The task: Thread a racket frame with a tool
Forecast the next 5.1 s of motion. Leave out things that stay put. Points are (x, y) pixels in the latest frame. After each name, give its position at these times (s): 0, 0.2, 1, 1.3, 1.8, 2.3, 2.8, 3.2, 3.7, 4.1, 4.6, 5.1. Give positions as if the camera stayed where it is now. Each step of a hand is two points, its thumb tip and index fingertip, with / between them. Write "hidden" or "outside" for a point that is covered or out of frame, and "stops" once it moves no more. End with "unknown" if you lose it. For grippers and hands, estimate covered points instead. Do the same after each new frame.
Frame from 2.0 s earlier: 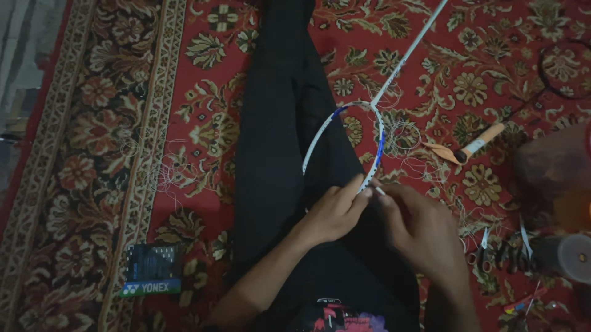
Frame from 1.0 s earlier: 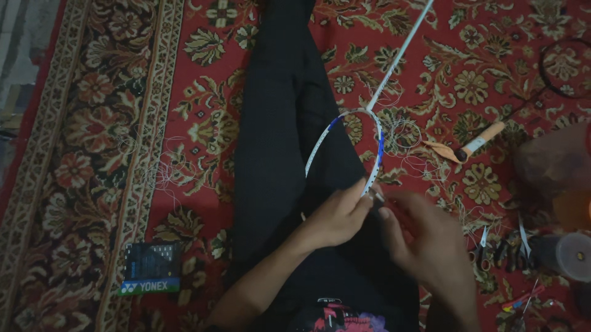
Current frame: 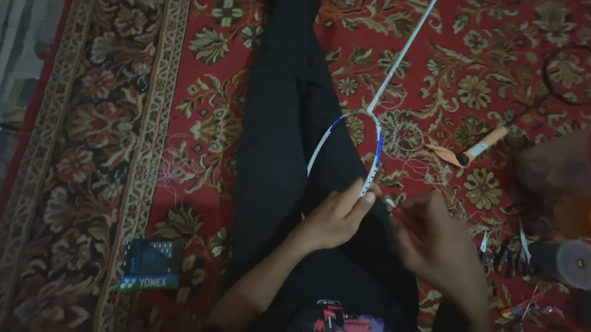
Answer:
white and blue badminton racket: (368, 113) (363, 109) (364, 109) (371, 112) (375, 121) (372, 117) (359, 104) (358, 103) (358, 103) (363, 108) (375, 120) (365, 110)
red-handled awl tool: (402, 214) (409, 213) (391, 212) (393, 212) (389, 216) (389, 216) (409, 208) (393, 208) (391, 207) (390, 211) (392, 220) (382, 205)
left hand: (372, 195)/(376, 202) (366, 191)/(376, 194) (365, 196)/(377, 199) (373, 200)/(381, 203) (378, 219)/(381, 206) (375, 210)/(379, 204) (363, 192)/(370, 198) (361, 191)/(369, 198) (362, 195)/(367, 202) (364, 200)/(362, 210) (371, 219)/(370, 212) (366, 200)/(362, 211)
right hand: (393, 224)/(401, 204) (400, 217)/(404, 204) (378, 217)/(381, 201) (382, 218)/(386, 203) (383, 220)/(384, 208) (385, 218)/(384, 211) (398, 212)/(404, 199) (382, 212)/(385, 197) (379, 210)/(381, 194) (377, 216)/(385, 195) (375, 220)/(383, 214) (386, 208)/(375, 196)

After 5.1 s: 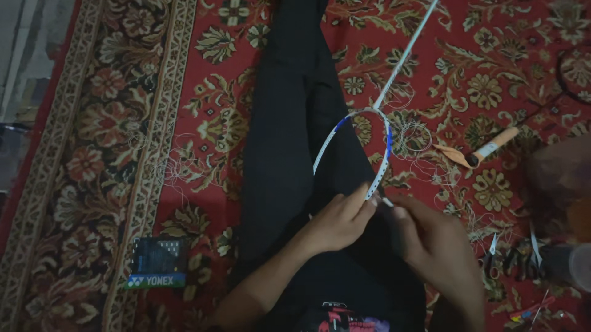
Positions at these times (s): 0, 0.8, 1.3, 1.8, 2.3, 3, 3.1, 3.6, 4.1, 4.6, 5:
white and blue badminton racket: (375, 110) (373, 105) (375, 107) (383, 119) (376, 110) (364, 108) (364, 108) (369, 113) (368, 118) (363, 107) (361, 108)
red-handled awl tool: (392, 207) (400, 214) (393, 214) (390, 215) (392, 212) (404, 215) (404, 215) (397, 218) (390, 219) (395, 208) (399, 218)
left hand: (376, 201)/(371, 213) (373, 198)/(378, 208) (373, 201)/(372, 212) (383, 223)/(379, 214) (373, 206)/(376, 207) (375, 200)/(385, 205) (375, 199)/(385, 205) (381, 213)/(380, 213) (382, 221)/(380, 213) (375, 202)/(372, 212) (372, 202)/(379, 206)
right hand: (396, 210)/(385, 197) (389, 219)/(392, 204) (384, 222)/(388, 207) (389, 225)/(387, 213) (387, 222)/(382, 205) (393, 219)/(391, 204) (391, 219)/(390, 203) (388, 225)/(384, 212) (383, 222)/(380, 219) (394, 214)/(387, 196) (387, 222)/(388, 207)

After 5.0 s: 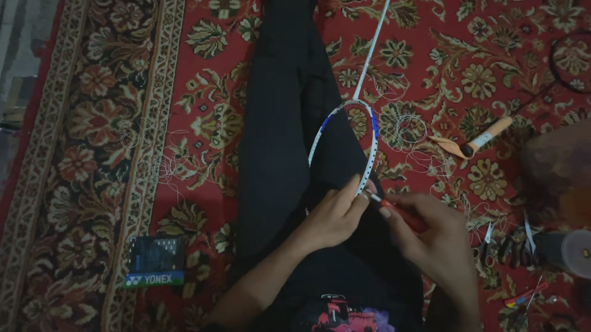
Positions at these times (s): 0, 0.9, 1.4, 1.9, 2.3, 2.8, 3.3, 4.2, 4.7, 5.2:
white and blue badminton racket: (356, 101) (364, 108) (365, 108) (359, 101) (359, 103) (361, 105) (360, 109) (359, 101) (358, 101) (369, 113)
red-handled awl tool: (395, 210) (376, 203) (375, 204) (403, 220) (394, 216) (391, 218) (383, 218) (402, 216) (396, 216) (381, 215)
left hand: (368, 195)/(375, 199) (380, 212)/(373, 203) (374, 211)/(376, 201) (367, 196)/(374, 199) (366, 198)/(375, 200) (367, 208)/(375, 202) (368, 220)/(373, 202) (371, 201)/(377, 201) (366, 202)/(376, 201) (374, 221)/(374, 197)
right hand: (384, 214)/(384, 199) (382, 216)/(381, 214) (383, 215)/(378, 213) (390, 223)/(396, 212) (383, 217)/(386, 205) (379, 218)/(381, 208) (373, 219)/(378, 213) (390, 219)/(393, 205) (382, 220)/(383, 205) (379, 221)/(383, 216)

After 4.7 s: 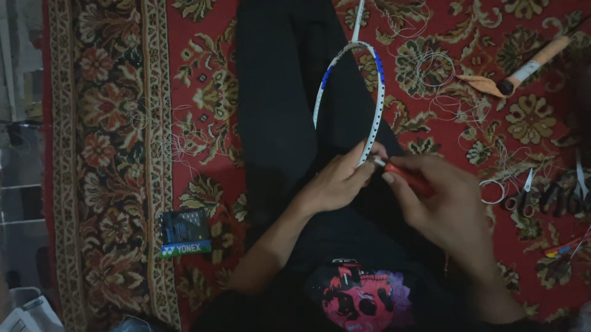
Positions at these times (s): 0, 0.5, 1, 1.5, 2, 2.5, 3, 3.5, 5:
white and blue badminton racket: (355, 42) (371, 56) (351, 40) (346, 39) (347, 39) (354, 50) (350, 46) (336, 55) (347, 64)
red-handled awl tool: (403, 175) (390, 174) (386, 165) (405, 171) (401, 170) (390, 164) (403, 170) (413, 183) (401, 186)
left hand: (373, 161)/(384, 159) (384, 180)/(384, 154) (368, 167)/(375, 145) (371, 155)/(379, 158) (370, 157)/(380, 158) (377, 178)/(379, 144) (382, 162)/(390, 148) (367, 171)/(378, 169) (380, 188)/(395, 173)
right hand: (386, 180)/(387, 164) (388, 180)/(393, 174) (379, 175)/(383, 163) (390, 176)/(394, 161) (385, 177)/(390, 158) (381, 171)/(386, 166) (396, 186)/(401, 157) (397, 188)/(400, 171) (396, 192)/(393, 180)

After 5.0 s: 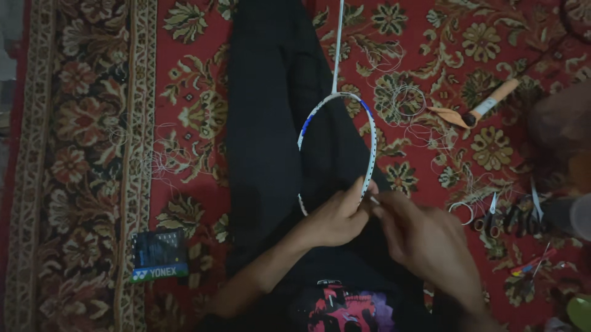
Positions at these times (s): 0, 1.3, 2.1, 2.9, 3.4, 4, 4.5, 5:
white and blue badminton racket: (334, 94) (323, 84) (331, 94) (320, 84) (322, 86) (329, 94) (331, 82) (335, 81)
red-handled awl tool: (384, 208) (388, 201) (376, 206) (397, 198) (391, 201) (377, 207) (404, 209) (413, 215)
left hand: (365, 210)/(378, 196) (357, 190)/(366, 191) (372, 201)/(376, 192) (357, 190)/(368, 189) (359, 195)/(370, 190) (364, 207)/(363, 186) (369, 198)/(379, 198) (370, 200)/(381, 199)
right hand: (380, 214)/(377, 202) (376, 207)/(373, 189) (376, 207)/(373, 201) (384, 204)/(384, 187) (377, 206)/(378, 192) (377, 211)/(373, 200) (394, 222)/(402, 195) (399, 219)/(399, 200)

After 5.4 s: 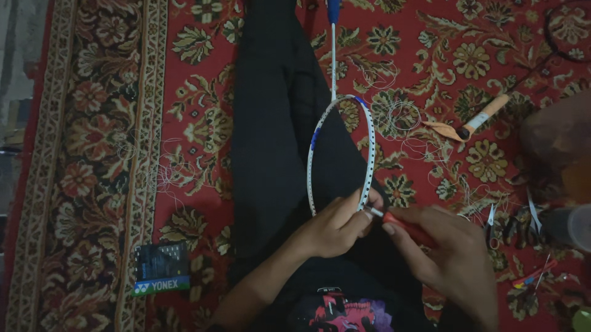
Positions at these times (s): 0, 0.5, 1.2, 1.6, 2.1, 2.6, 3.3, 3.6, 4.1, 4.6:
white and blue badminton racket: (334, 100) (331, 110) (327, 111) (319, 105) (319, 105) (322, 106) (322, 111) (317, 106) stops
red-handled awl tool: (400, 224) (385, 225) (369, 219) (373, 202) (396, 217) (388, 218) (371, 217) (371, 208) (401, 216) (395, 220)
left hand: (370, 210)/(380, 211) (365, 218)/(374, 215) (361, 221)/(368, 214) (363, 208)/(371, 201) (362, 207)/(369, 206) (364, 211)/(370, 212) (360, 221)/(360, 217) (362, 212)/(365, 205) (365, 206)/(371, 209) (365, 209)/(373, 209)
right hand: (388, 229)/(386, 213) (377, 229)/(376, 222) (368, 224)/(365, 224) (375, 206)/(367, 209) (384, 220)/(382, 205) (380, 230)/(377, 208) (371, 221)/(368, 221) (373, 210)/(368, 213) (391, 221)/(389, 204) (382, 224)/(381, 210)

